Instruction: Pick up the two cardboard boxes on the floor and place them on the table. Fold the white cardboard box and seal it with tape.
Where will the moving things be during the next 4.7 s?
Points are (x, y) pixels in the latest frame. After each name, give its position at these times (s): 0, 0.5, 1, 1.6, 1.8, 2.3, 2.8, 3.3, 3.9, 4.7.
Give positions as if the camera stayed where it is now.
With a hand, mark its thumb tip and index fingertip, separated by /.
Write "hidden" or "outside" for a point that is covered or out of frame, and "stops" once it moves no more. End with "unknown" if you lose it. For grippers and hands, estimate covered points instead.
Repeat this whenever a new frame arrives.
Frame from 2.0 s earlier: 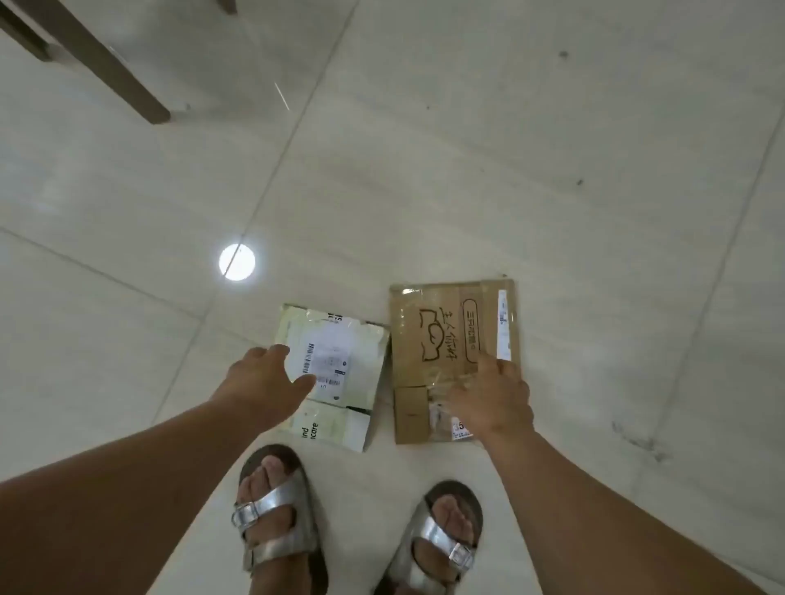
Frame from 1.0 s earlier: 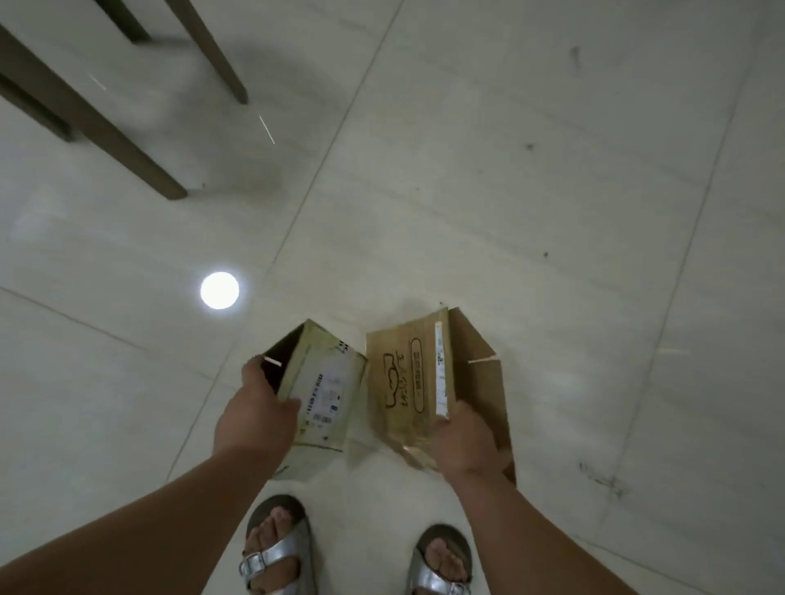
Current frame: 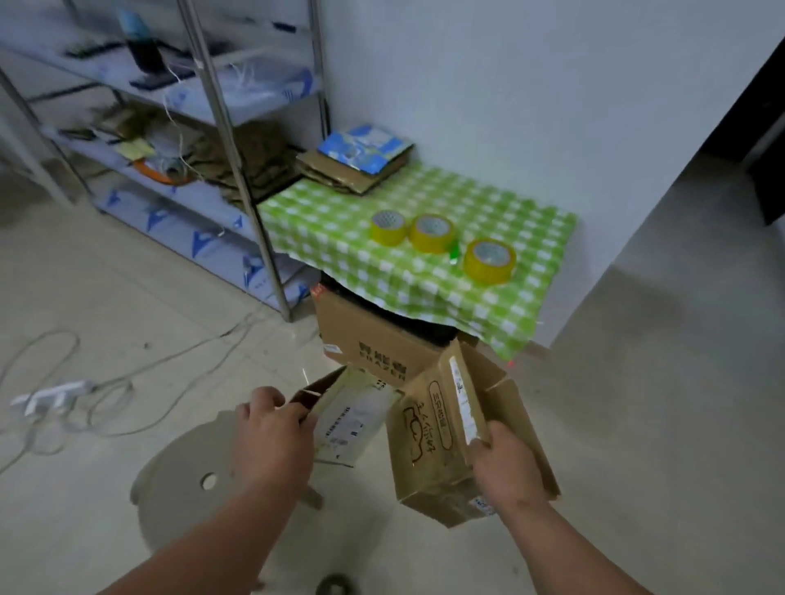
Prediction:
white cardboard box: (343, 417) (296, 231) (309, 122) (327, 101) (330, 110) (320, 76) (353, 113) (387, 124) (438, 159) (441, 165)
brown cardboard box with printed logo: (464, 436) (390, 251) (398, 132) (411, 112) (413, 121) (382, 108) (393, 135) (374, 135) stops
left hand: (308, 409)/(306, 414) (245, 212)/(258, 216) (264, 94)/(271, 102) (296, 79)/(299, 82) (298, 83)/(298, 90) (288, 61)/(285, 70) (332, 91)/(334, 92) (365, 102)/(368, 103) (401, 154)/(407, 152) (418, 149)/(433, 140)
right hand: (477, 432)/(470, 442) (423, 247)/(418, 246) (428, 129)/(424, 130) (443, 114)/(444, 108) (447, 121)/(450, 117) (416, 113)/(415, 110) (390, 148)/(402, 139) (415, 127)/(405, 135) (473, 152)/(470, 150) (463, 160)/(482, 154)

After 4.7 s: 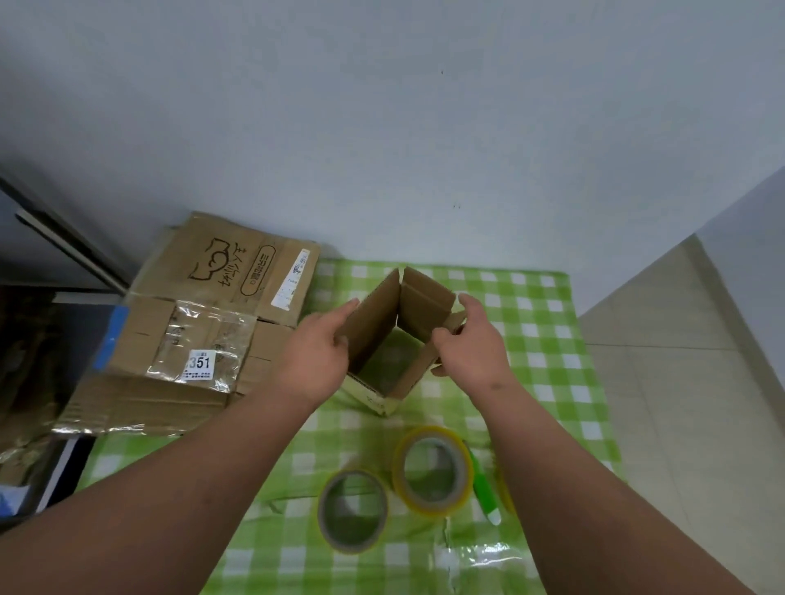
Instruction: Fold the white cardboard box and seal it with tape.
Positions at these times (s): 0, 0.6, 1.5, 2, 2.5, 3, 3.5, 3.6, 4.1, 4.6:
white cardboard box: (395, 341) (393, 314) (402, 307) (393, 308) (387, 310) (388, 314) (399, 318) (401, 320) (406, 331) (409, 332)
yellow packing tape roll: (432, 470) (432, 470) (432, 470) (432, 470) (432, 470) (432, 470) (432, 470) (432, 470) (431, 458) (433, 405)
left hand: (341, 331)/(358, 293) (339, 283)/(330, 283) (352, 327)/(342, 298) (350, 324)/(343, 293) (345, 317)/(347, 292) (346, 320)/(346, 299) (339, 324)/(345, 297) (341, 325)/(340, 295) (340, 340)/(346, 315) (353, 343)/(343, 304)
right hand: (441, 332)/(459, 293) (417, 325)/(430, 314) (416, 321)/(427, 308) (412, 319)/(416, 293) (426, 300)/(421, 294) (435, 297)/(424, 294) (462, 335)/(457, 293) (461, 357)/(458, 335) (436, 423)/(428, 412) (447, 379)/(439, 370)

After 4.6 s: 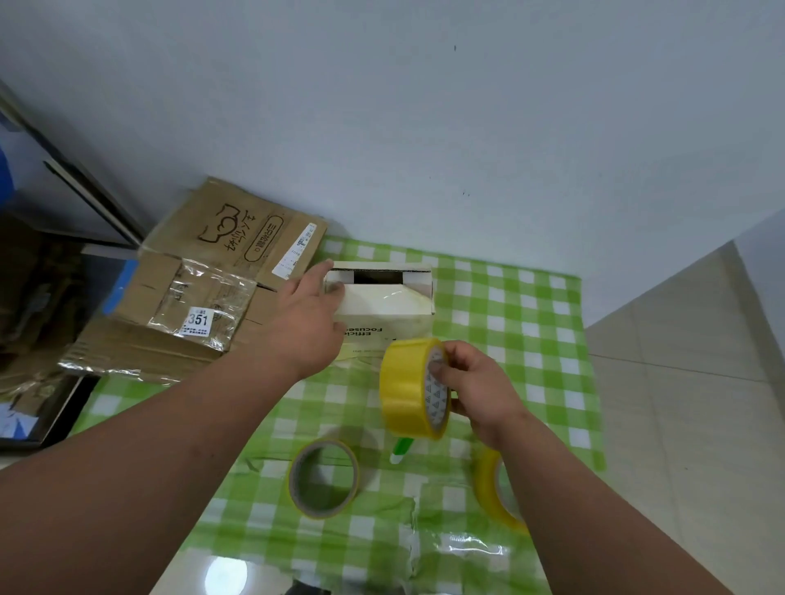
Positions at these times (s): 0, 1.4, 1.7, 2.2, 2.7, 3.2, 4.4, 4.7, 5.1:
yellow packing tape roll: (415, 389) (494, 332) (473, 330) (480, 302) (472, 261) (432, 257) (452, 248) (449, 255) (442, 251)
green utility knife: (401, 449) (386, 429) (390, 420) stops
left hand: (341, 317)/(337, 279) (404, 423)/(396, 397) (445, 383)/(438, 379) (424, 348)/(421, 344) (400, 324)/(410, 296) (349, 260)/(357, 266) (321, 252)/(328, 260) (321, 256)/(326, 268) (316, 261)/(323, 273)
right hand: (430, 364)/(423, 355) (481, 341)/(474, 327) (467, 347)/(468, 339) (465, 328)/(462, 293) (461, 279)/(499, 229) (433, 315)/(442, 249) (438, 242)/(445, 245) (427, 246)/(436, 248) (425, 232)/(457, 249)

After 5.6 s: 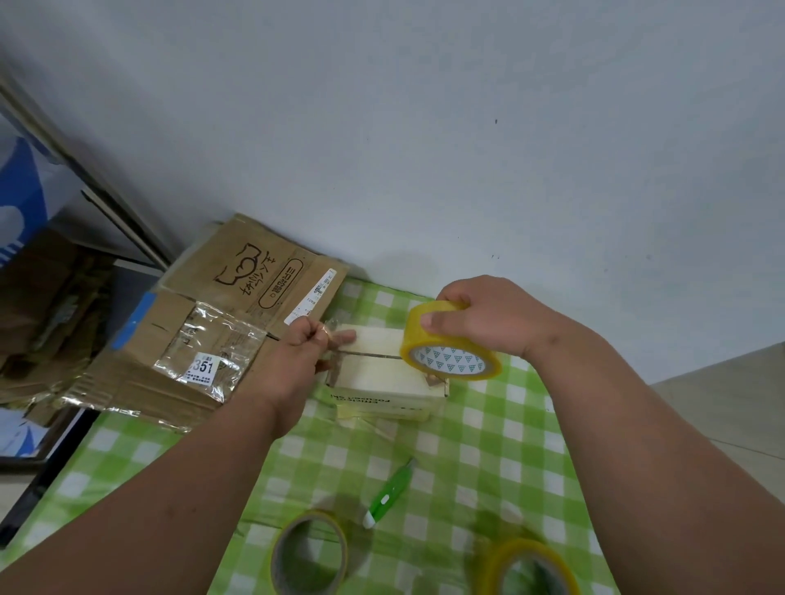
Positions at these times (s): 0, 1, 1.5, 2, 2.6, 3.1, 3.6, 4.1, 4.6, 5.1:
white cardboard box: (385, 373) (385, 373) (385, 373) (385, 373) (404, 391) (401, 375) (403, 374) (410, 371) stops
yellow packing tape roll: (451, 341) (432, 350) (446, 352) (437, 353) (416, 348) (491, 357) (534, 379) (512, 388) (492, 387) (487, 385)
left hand: (324, 334)/(327, 343) (309, 346)/(313, 346) (315, 357)/(318, 359) (331, 369)/(334, 369) (399, 384)/(350, 306) (391, 379)/(352, 309) (390, 377)/(353, 309) (397, 373)/(359, 302) (408, 350)/(391, 309) (441, 361)/(391, 308)
right hand: (419, 315)/(436, 323) (437, 322)/(455, 343) (444, 331)/(480, 348) (430, 335)/(465, 348) (407, 325)/(440, 348) (481, 323)/(491, 341) (514, 351)/(514, 346) (489, 360)/(489, 360) (471, 356)/(474, 357) (469, 361)/(473, 360)

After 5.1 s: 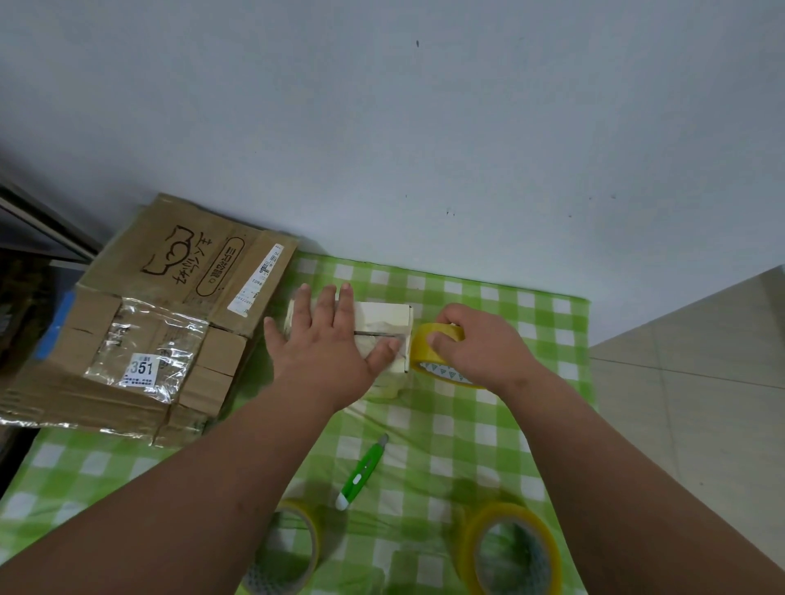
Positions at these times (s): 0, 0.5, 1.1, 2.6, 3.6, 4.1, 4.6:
white cardboard box: (362, 343) (365, 347) (382, 350) (372, 338) (361, 347) stops
yellow packing tape roll: (449, 353) (449, 361) (460, 389) (407, 435) (404, 425) stops
green utility knife: (362, 472) (362, 472) (362, 472) (362, 472) (364, 473) (370, 500) (453, 430)
left hand: (396, 334)/(341, 281) (410, 365)/(351, 280) (351, 367)/(396, 289) (398, 380)/(377, 314) (350, 383)/(372, 325) (380, 382)/(368, 326) (399, 405)/(359, 326)
right hand: (429, 329)/(434, 328) (440, 335)/(440, 334) (456, 356)/(454, 353) (412, 422)/(409, 423) (368, 508)/(341, 450) (388, 517)/(364, 489) (461, 446)/(444, 421)

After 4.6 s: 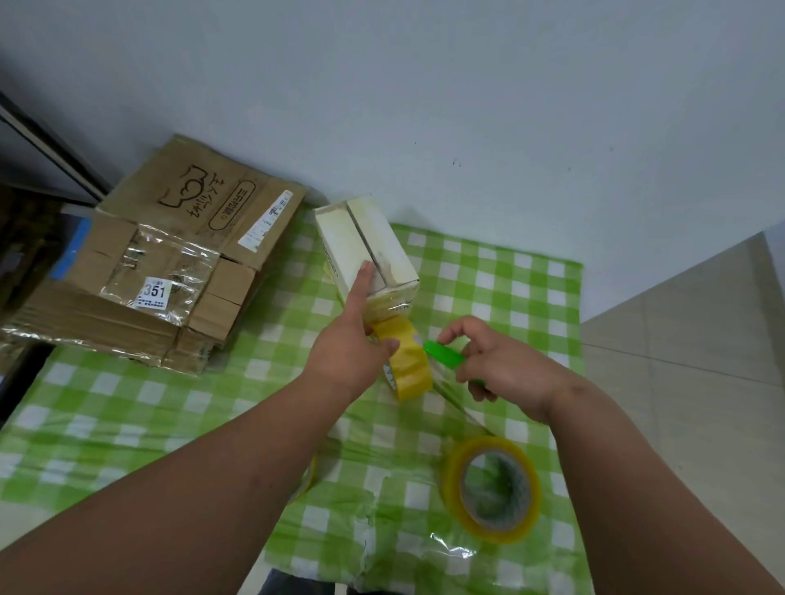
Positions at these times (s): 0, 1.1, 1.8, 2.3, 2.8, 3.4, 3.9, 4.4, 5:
yellow packing tape roll: (404, 358) (390, 372) (390, 371) (385, 372) (376, 367) (378, 381) (377, 385) (369, 391) (367, 395)
green utility knife: (446, 357) (413, 312) (394, 311) (396, 311) (421, 306) (414, 342) (408, 372) hidden hidden
left hand: (397, 337)/(363, 258) (378, 334)/(349, 317) (384, 340)/(384, 332) (381, 331)/(381, 334) (374, 326)/(372, 328) (375, 336)/(375, 335) (371, 339)/(372, 338) (370, 353)/(373, 320) (366, 347)/(366, 346)
right hand: (453, 371)/(439, 347) (409, 310)/(404, 305) (401, 303)/(399, 308) (404, 301)/(399, 308) (425, 304)/(419, 309) (427, 364)/(424, 353) (382, 333)/(386, 344) (377, 346)/(380, 357) (368, 350)/(382, 346)

